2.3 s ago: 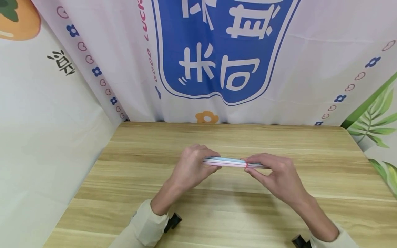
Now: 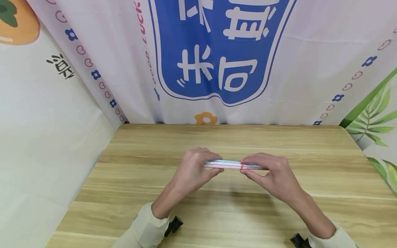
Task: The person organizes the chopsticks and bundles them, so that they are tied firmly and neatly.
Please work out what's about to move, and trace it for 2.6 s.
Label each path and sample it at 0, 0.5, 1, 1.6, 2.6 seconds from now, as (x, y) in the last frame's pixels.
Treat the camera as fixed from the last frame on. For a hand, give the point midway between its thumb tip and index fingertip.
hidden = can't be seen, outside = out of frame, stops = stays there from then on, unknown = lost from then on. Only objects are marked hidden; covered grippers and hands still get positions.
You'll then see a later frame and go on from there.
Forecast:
bundle of pastel chopsticks: (237, 165) (237, 166) (237, 163) (237, 166) (235, 175)
red rubber band: (241, 166) (240, 166) (235, 163) (236, 166) (233, 175)
left hand: (218, 166) (217, 166) (212, 163) (207, 167) (207, 173)
right hand: (236, 169) (236, 168) (254, 166) (256, 169) (253, 177)

